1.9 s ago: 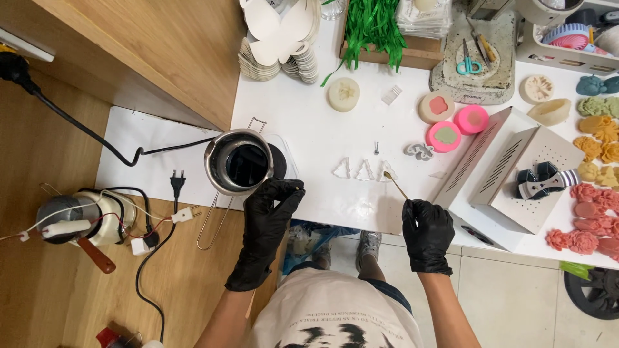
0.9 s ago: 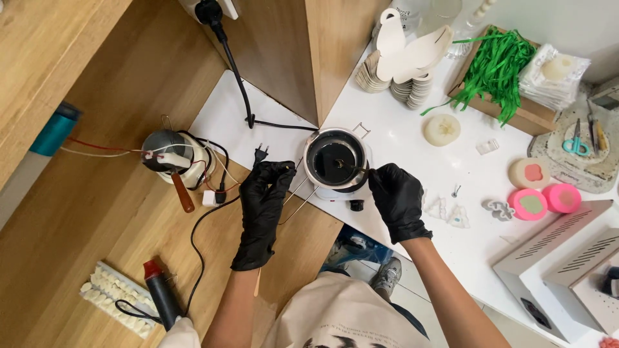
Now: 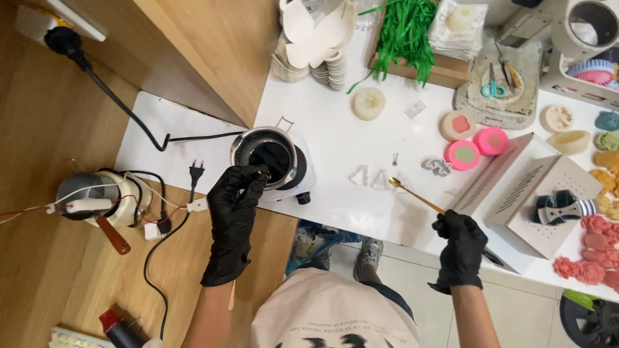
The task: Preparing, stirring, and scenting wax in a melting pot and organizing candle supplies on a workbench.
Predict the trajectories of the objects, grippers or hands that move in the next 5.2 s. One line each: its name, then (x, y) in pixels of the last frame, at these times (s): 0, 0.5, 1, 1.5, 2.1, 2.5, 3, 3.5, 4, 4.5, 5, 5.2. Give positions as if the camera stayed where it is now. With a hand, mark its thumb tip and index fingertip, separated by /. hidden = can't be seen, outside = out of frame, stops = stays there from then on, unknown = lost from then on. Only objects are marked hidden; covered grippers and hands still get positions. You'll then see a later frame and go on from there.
small gold long-handled spoon: (418, 197) (400, 192) (395, 194) (376, 158) (285, 162) (311, 158) (389, 187) (372, 189) (373, 189) (382, 178) (283, 162) (284, 167)
left hand: (262, 180)/(261, 171) (278, 184)/(278, 173) (273, 184)/(272, 174) (254, 180)/(251, 169) (210, 194)/(202, 183) (220, 188)/(214, 177) (250, 178)/(246, 168) (254, 181)/(251, 170) (255, 180)/(250, 169) (252, 180)/(247, 169) (228, 185)/(225, 174) (236, 190)/(234, 178)
right hand: (451, 214)/(446, 216) (420, 208)/(423, 213) (406, 210)/(411, 215) (418, 179)/(415, 181) (299, 163)/(305, 168) (345, 160)/(341, 165) (415, 201)/(414, 207) (385, 204)/(390, 209) (383, 204)/(388, 208) (402, 194)/(403, 197) (304, 161)/(309, 164) (302, 164)/(303, 160)

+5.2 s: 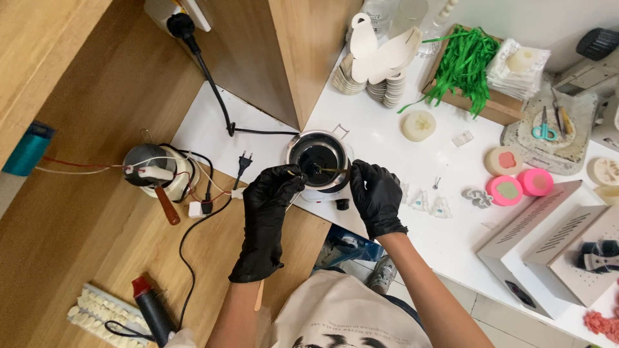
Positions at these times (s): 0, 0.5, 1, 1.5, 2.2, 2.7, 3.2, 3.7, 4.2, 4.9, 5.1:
short candle wick with metal tab: hidden (415, 225) (460, 230) (452, 209) (476, 223) (477, 224) (479, 219) (481, 214) (482, 215) (445, 210) (443, 209)
left hand: (295, 181)/(295, 170) (406, 227)/(413, 213) (437, 239)/(444, 212) (405, 227)/(406, 211) (470, 226)/(479, 213) (467, 226)/(471, 218) (471, 224)/(476, 217) (473, 221)/(479, 213) (466, 217)/(473, 184) (400, 212)/(402, 192) (401, 211)/(402, 193)
right hand: (356, 169)/(357, 166) (415, 238)/(419, 216) (462, 237)/(462, 228) (457, 214)/(458, 211) (481, 229)/(480, 222) (486, 231)/(485, 217) (485, 228)/(485, 217) (490, 223)/(489, 215) (488, 222)/(491, 215) (449, 215)/(450, 212) (447, 215)/(448, 211)

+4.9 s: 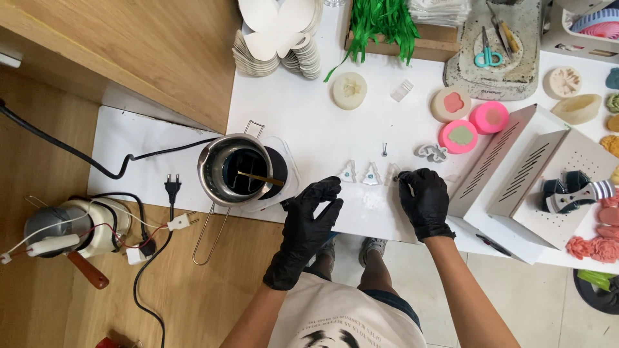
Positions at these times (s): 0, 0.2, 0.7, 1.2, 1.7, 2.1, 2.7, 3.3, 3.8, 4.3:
short candle wick with metal tab: (385, 150) (385, 150) (385, 150) (385, 150) (380, 164) (375, 177) (389, 178) (387, 177) (372, 175) (372, 175)
left hand: (339, 204)/(336, 181) (340, 202)/(337, 182) (338, 200)/(335, 179) (355, 200)/(355, 180) (344, 202)/(344, 184) (366, 194)/(369, 172) (378, 187)/(381, 180) (357, 186)/(356, 166) (324, 193)/(327, 184) (323, 190)/(326, 181)
right hand: (402, 183)/(402, 179) (400, 183)/(401, 178) (399, 183)/(398, 174) (413, 198)/(408, 182) (383, 153)/(385, 145) (393, 178)/(384, 171) (404, 187)/(396, 179) (398, 184)/(398, 177) (374, 176)/(380, 175) (375, 177)/(380, 174)

